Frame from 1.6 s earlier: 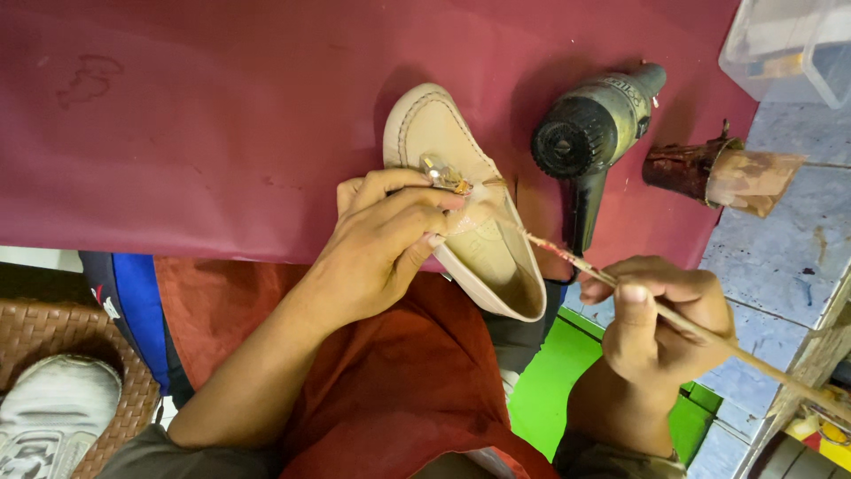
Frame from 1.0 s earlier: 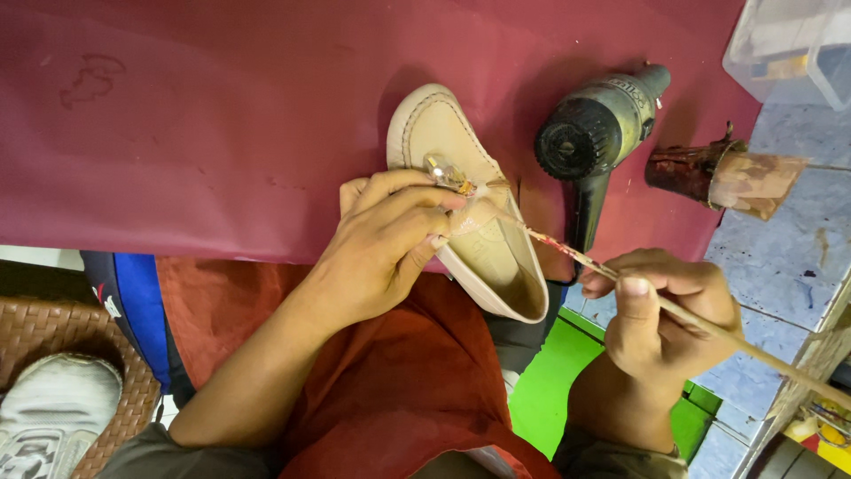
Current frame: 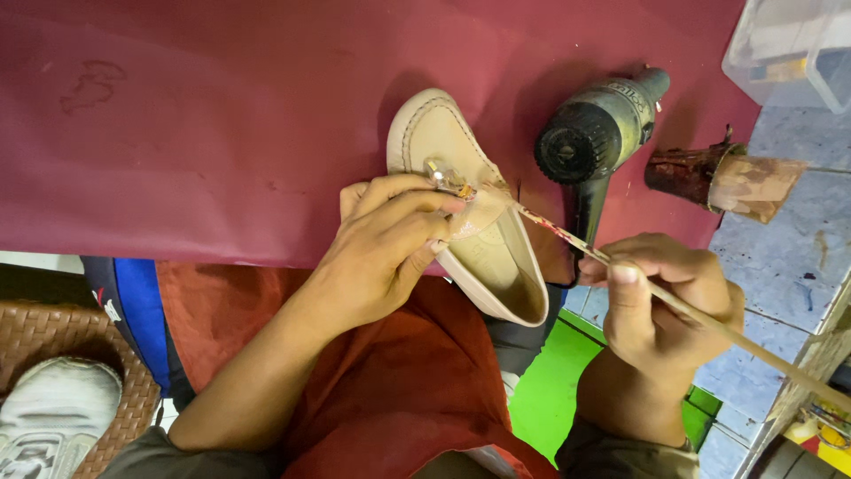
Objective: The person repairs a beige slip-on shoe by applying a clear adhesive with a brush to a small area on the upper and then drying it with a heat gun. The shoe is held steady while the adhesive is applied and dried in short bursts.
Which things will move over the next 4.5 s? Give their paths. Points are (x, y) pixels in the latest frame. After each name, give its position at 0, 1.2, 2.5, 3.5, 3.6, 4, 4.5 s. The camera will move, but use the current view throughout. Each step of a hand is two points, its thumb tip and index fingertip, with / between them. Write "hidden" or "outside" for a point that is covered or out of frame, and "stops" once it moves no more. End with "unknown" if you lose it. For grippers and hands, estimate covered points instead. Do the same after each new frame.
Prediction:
long thin wooden brush: (665, 295) (669, 306) (666, 314) (633, 326) stops
left hand: (437, 235)/(444, 245) (439, 236)/(446, 242) (437, 238)/(446, 242) (435, 237)/(461, 228) stops
right hand: (626, 261)/(627, 266) (632, 269)/(631, 276) (636, 285)/(629, 285) (611, 305)/(622, 305) (598, 299)/(608, 297) (599, 302)/(608, 293) (583, 299)/(595, 295)

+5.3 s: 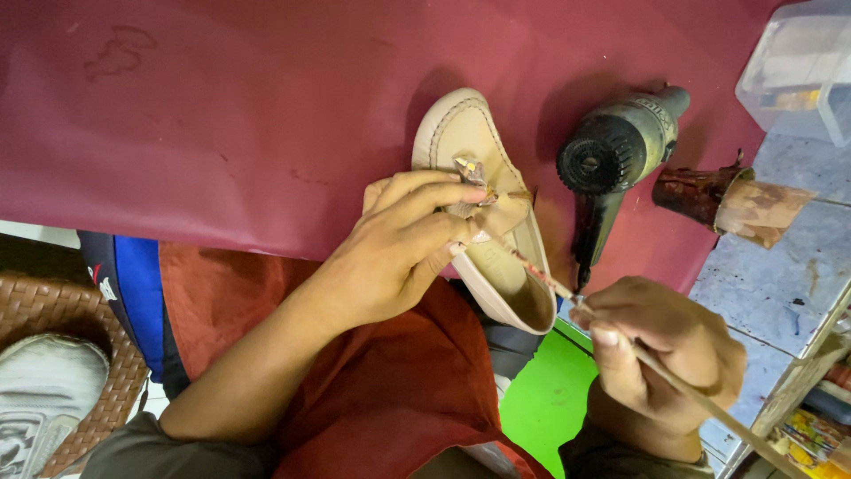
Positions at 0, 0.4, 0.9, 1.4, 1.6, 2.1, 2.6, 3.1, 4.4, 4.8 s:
long thin wooden brush: (638, 353) (663, 340) (670, 318) (669, 325) (660, 324) (656, 322) (665, 335) (678, 320) (678, 340) (676, 319)
left hand: (456, 239)/(473, 240) (456, 240)/(469, 242) (448, 238)/(477, 234) (453, 240)/(478, 228) (454, 238)/(480, 225) (450, 237)/(479, 230) (451, 237)/(479, 231) (454, 238)/(480, 233) (450, 233)/(461, 249) (457, 237)/(453, 252)
right hand: (601, 323)/(603, 315) (642, 311)/(643, 312) (661, 301)/(669, 307) (658, 304)/(671, 307) (632, 288)/(635, 306) (631, 286)/(635, 298) (643, 306)/(654, 312) (671, 299)/(674, 315) (653, 316)/(648, 314) (661, 296)/(660, 302)

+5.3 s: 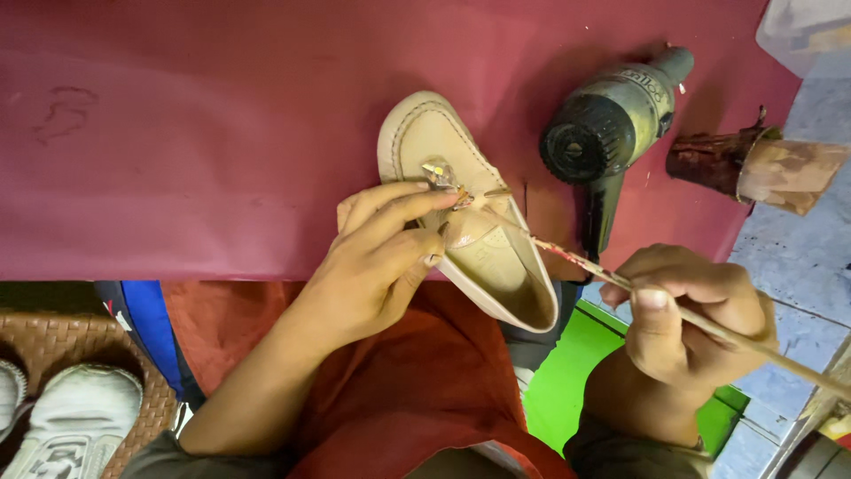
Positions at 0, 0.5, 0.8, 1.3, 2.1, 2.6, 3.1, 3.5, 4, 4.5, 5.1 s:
long thin wooden brush: (665, 306) (657, 280) (656, 271) (652, 282) (661, 272) (668, 233) (670, 225) (668, 239) (663, 247) (664, 274) (660, 297)
right hand: (647, 283)/(649, 291) (619, 246)/(628, 252) (618, 235)/(624, 243) (608, 246)/(610, 251) (634, 242)/(639, 247) (642, 210)/(648, 212) (663, 203)/(674, 213) (645, 217)/(668, 225) (627, 222)/(631, 226) (644, 247)/(649, 256) (644, 280)/(654, 277)

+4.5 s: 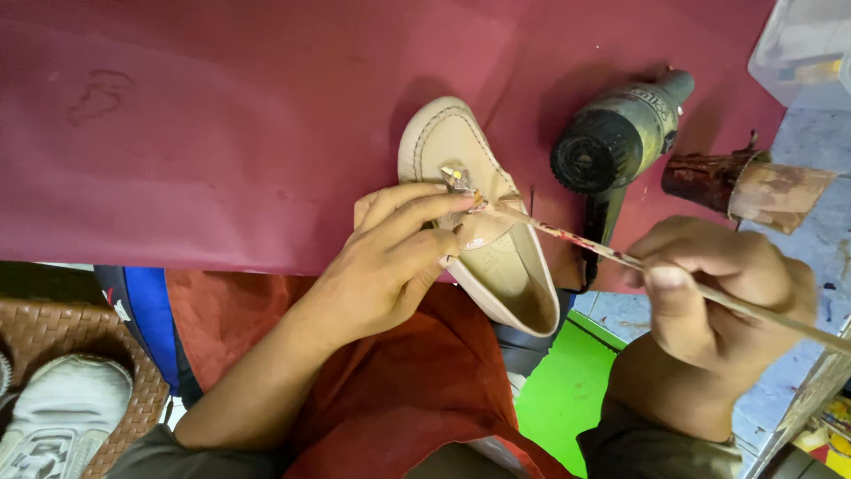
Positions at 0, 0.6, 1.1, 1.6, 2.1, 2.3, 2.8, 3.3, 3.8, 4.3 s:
long thin wooden brush: (673, 279) (667, 302) (677, 309) (689, 298) (685, 308) (674, 324) (615, 362) (641, 349) (614, 323) (585, 294)
right hand: (656, 253)/(658, 262) (654, 284)/(660, 283) (681, 298)/(661, 304) (706, 286)/(706, 291) (688, 293)/(679, 293) (692, 319)/(697, 320) (614, 375)/(620, 364) (647, 360)/(645, 361) (590, 311)/(604, 308) (573, 292)/(580, 282)

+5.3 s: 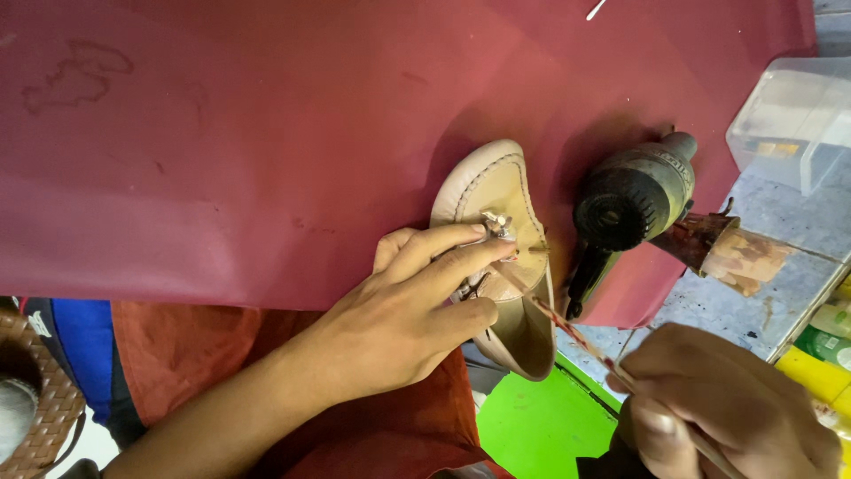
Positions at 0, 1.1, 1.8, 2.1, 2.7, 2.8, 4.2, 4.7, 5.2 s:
long thin wooden brush: (629, 382) (623, 374) (652, 389) (654, 389) (627, 383) (625, 379) (619, 384) (640, 378) (664, 387)
right hand: (643, 386)/(625, 399) (634, 378)/(623, 366) (677, 400)/(657, 436) (680, 399)/(641, 413) (636, 399)/(626, 388) (623, 388)/(622, 374) (622, 396)/(604, 374) (650, 391)/(629, 371) (700, 419)/(662, 428)

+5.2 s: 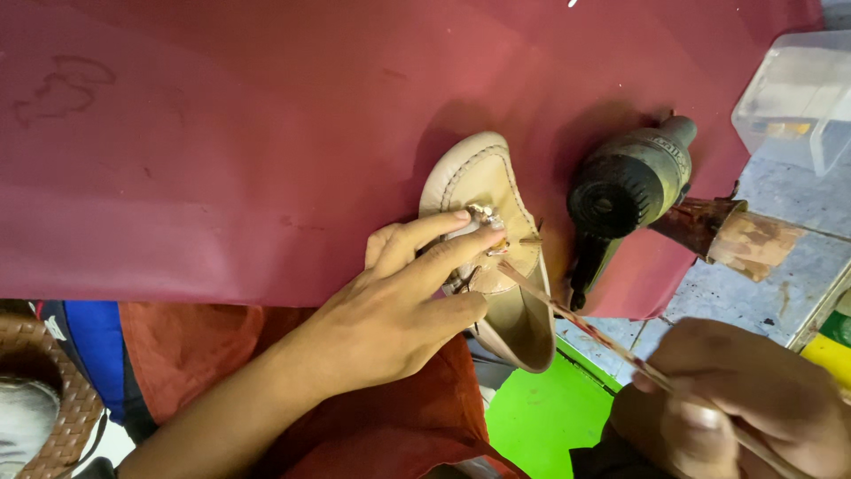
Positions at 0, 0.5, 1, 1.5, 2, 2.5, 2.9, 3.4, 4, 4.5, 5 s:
long thin wooden brush: (652, 373) (656, 370) (657, 379) (656, 381) (650, 384) (652, 386) (663, 393) (674, 396) (640, 395) (670, 405) (684, 393)
left hand: (464, 295)/(476, 309) (461, 300)/(480, 308) (466, 303)/(460, 318) (459, 303)/(462, 318) (456, 300)/(459, 319) (462, 304)/(466, 312) (456, 299)/(453, 320) (449, 297)/(457, 321) (460, 303)/(456, 323) (463, 307)/(461, 319) (461, 305)/(460, 317)
right hand: (683, 402)/(653, 414) (687, 409)/(667, 387) (677, 382)/(649, 395) (657, 374)/(653, 364) (645, 374)/(633, 370) (659, 384)/(653, 374) (674, 390)/(655, 387) (679, 394)/(642, 417) (663, 426)/(624, 410) (689, 399)/(675, 447) (711, 393)/(675, 396)

